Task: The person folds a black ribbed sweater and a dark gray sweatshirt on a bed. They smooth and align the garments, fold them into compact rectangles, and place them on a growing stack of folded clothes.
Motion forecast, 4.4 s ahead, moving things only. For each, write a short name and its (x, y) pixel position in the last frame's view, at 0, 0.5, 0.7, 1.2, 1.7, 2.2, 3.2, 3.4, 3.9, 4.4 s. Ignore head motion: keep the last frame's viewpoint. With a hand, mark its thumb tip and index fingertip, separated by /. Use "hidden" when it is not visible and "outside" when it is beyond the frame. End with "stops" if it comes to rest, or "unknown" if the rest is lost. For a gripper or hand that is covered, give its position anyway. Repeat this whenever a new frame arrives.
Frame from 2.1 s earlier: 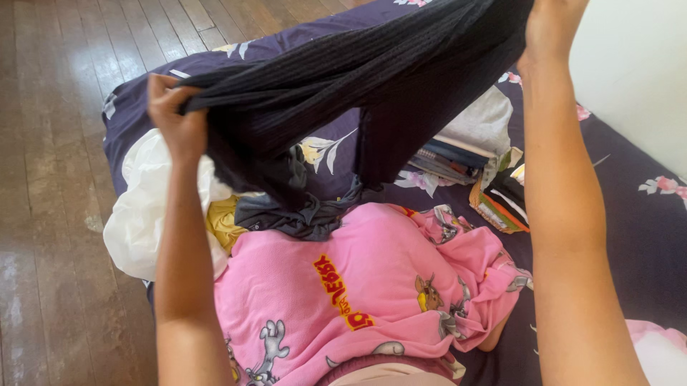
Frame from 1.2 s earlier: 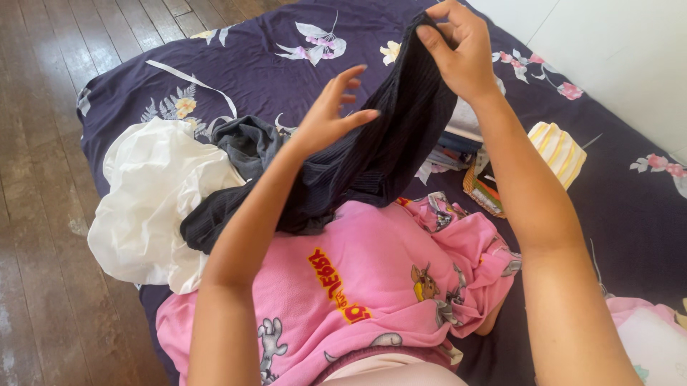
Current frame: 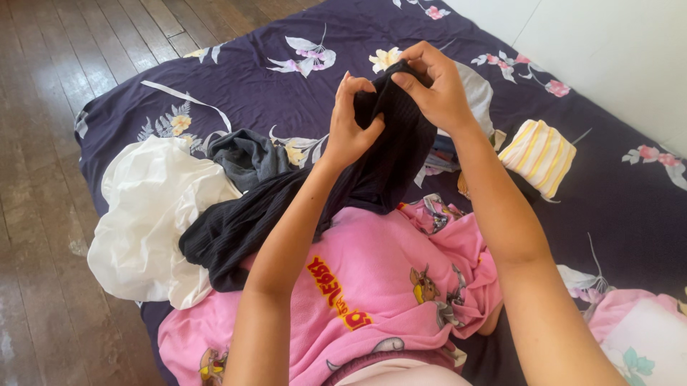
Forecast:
black ribbed sweater: (365, 177) (363, 179) (355, 178) (352, 163) (348, 165) (336, 156) (341, 182) (349, 173) stops
left hand: (379, 114)/(369, 86) (359, 135)/(358, 120) (344, 139)/(346, 128) (298, 165)/(302, 156) (269, 186)/(263, 177) (184, 208)/(185, 193) (232, 256)/(227, 237) (228, 222)/(220, 205) (202, 226)/(203, 222) (205, 224)/(189, 212)
right hand: (393, 77)/(401, 67) (403, 75)/(411, 68) (404, 73)/(408, 66) (450, 42)/(452, 23) (457, 44)/(460, 30) (471, 36)/(476, 22) (476, 75)/(476, 69) (476, 73)/(478, 67) (478, 78)/(479, 74) (483, 80)/(484, 74)

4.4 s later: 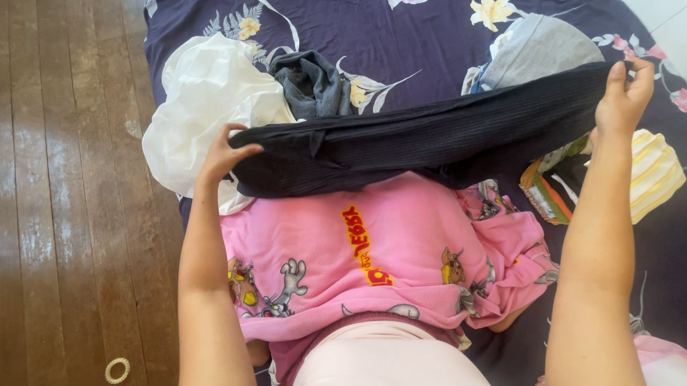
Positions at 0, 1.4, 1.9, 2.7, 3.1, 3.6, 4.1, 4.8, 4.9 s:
black ribbed sweater: (419, 139) (412, 146) (396, 156) (413, 161) (407, 151) (393, 134) (401, 115) (360, 167) (358, 165)
left hand: (257, 150)/(244, 132) (227, 138)/(224, 132) (391, 97)/(388, 77) (504, 91)/(502, 73) (472, 67)/(471, 51) (428, 27)/(424, 14) (373, 14)/(365, 4) (325, 121)/(323, 110) (328, 123)/(326, 109)
right hand: (617, 69)/(622, 62) (601, 78)/(604, 77) (538, 70)/(541, 63) (500, 88)/(521, 60) (475, 124)/(513, 77) (447, 140)/(450, 123) (510, 124)/(528, 113) (406, 163)/(404, 157) (406, 149)/(403, 138)

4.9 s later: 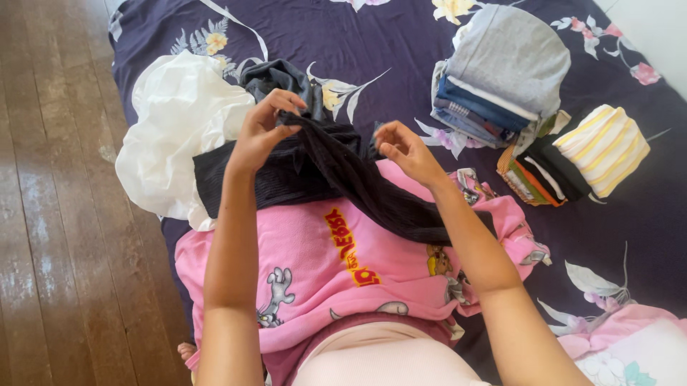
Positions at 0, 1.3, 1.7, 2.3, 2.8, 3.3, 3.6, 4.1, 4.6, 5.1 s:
black ribbed sweater: (333, 166) (328, 190) (322, 193) (329, 195) (325, 201) (346, 185) (363, 175) (334, 187) (332, 184) (321, 186)
left hand: (298, 128)/(295, 115) (300, 183)/(302, 166) (294, 187)/(297, 166) (314, 199)/(324, 161) (311, 219)/(322, 180) (317, 229)/(333, 188) (320, 202)/(331, 165) (285, 194)/(286, 172) (269, 205)/(279, 184) (261, 207)/(269, 189)
right hand: (379, 146)/(375, 135) (286, 247)/(271, 232) (356, 144)/(348, 135) (346, 179)/(339, 177) (306, 159)/(311, 131) (362, 117)/(346, 95) (400, 51)/(397, 16) (368, 136)/(368, 129) (368, 196)/(367, 186) (375, 217)/(363, 196)

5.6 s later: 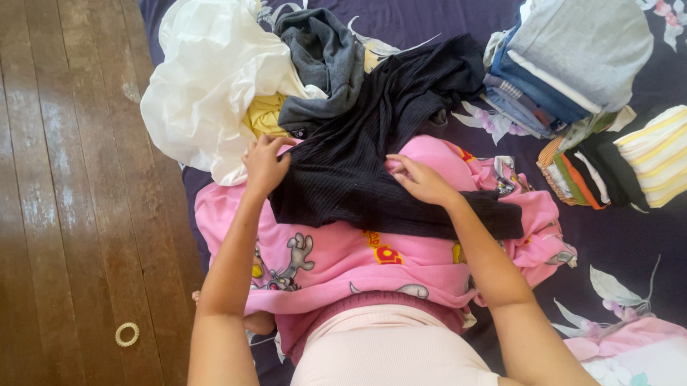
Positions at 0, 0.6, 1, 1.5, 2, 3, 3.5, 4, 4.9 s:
black ribbed sweater: (354, 155) (356, 153) (352, 154) (364, 152) (375, 137) (368, 144) (370, 139) (371, 136) (374, 130)
left hand: (288, 156)/(290, 146) (321, 153)/(317, 150) (300, 158)/(299, 144) (319, 151)/(325, 132) (380, 150)/(371, 148) (363, 126)/(359, 129) (385, 157)/(383, 147) (384, 154)/(383, 146) (380, 149)/(377, 143)
right hand: (397, 178)/(389, 156) (386, 187)/(377, 162) (389, 193)/(383, 191) (383, 194)/(376, 185) (397, 184)/(386, 177) (453, 11)/(452, 19) (475, 86)/(482, 83) (437, 67)/(446, 74) (447, 53)/(448, 58)

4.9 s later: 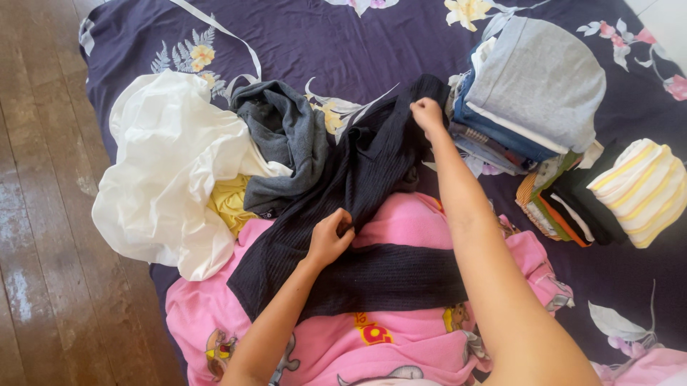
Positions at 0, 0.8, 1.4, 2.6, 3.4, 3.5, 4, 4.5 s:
black ribbed sweater: (343, 198) (351, 196) (349, 203) (351, 200) (350, 202) (350, 202) (350, 203) (348, 220)
left hand: (351, 229)/(346, 223) (350, 228)/(349, 221) (351, 238)/(354, 229) (353, 236)/(354, 228) (354, 238)/(355, 229) (353, 238)/(354, 229) (355, 238)/(356, 227) (297, 225)/(292, 212)
right hand: (409, 103)/(411, 107) (436, 60)/(434, 64) (435, 104)/(439, 88) (430, 120)/(431, 122) (441, 98)/(437, 100) (434, 105)/(434, 107) (430, 99)/(456, 83) (393, 192)/(388, 180)

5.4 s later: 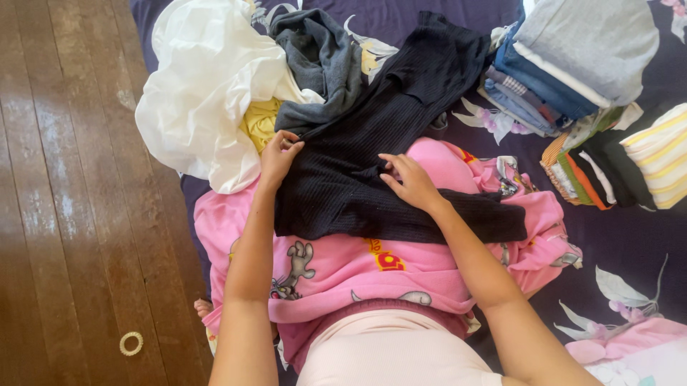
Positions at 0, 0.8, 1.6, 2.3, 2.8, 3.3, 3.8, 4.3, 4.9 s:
black ribbed sweater: (360, 150) (359, 145) (374, 148) (371, 146) (364, 152) (361, 147) (366, 159) (394, 141) (387, 117)
left hand: (302, 144)/(295, 140) (290, 154)/(280, 145) (346, 194)/(353, 184) (337, 195)/(349, 191) (325, 210)/(328, 207) (320, 213)/(323, 203) (307, 234)/(312, 225) (297, 196)/(299, 192) (290, 183)/(291, 175)
right hand: (384, 177)/(382, 154) (419, 175)/(428, 143) (468, 231)/(465, 201) (502, 210)/(502, 201) (515, 224)/(507, 225) (507, 222)/(506, 215) (551, 226)/(546, 219) (554, 102)/(547, 100) (462, 31)/(458, 30)

